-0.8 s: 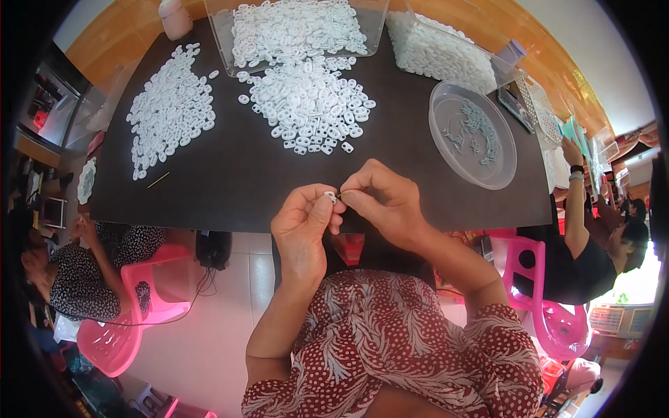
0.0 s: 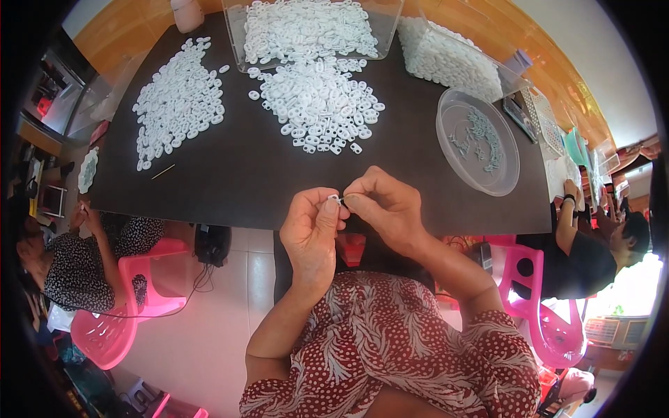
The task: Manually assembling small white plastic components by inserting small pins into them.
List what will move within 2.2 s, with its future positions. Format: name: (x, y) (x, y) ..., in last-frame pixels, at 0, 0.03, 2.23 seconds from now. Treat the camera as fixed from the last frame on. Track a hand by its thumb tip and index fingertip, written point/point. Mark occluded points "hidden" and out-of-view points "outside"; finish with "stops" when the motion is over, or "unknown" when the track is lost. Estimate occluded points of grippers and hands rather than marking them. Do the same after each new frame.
right hand: (350, 200)/(350, 200) (350, 200)/(350, 200) (375, 140)/(374, 131)

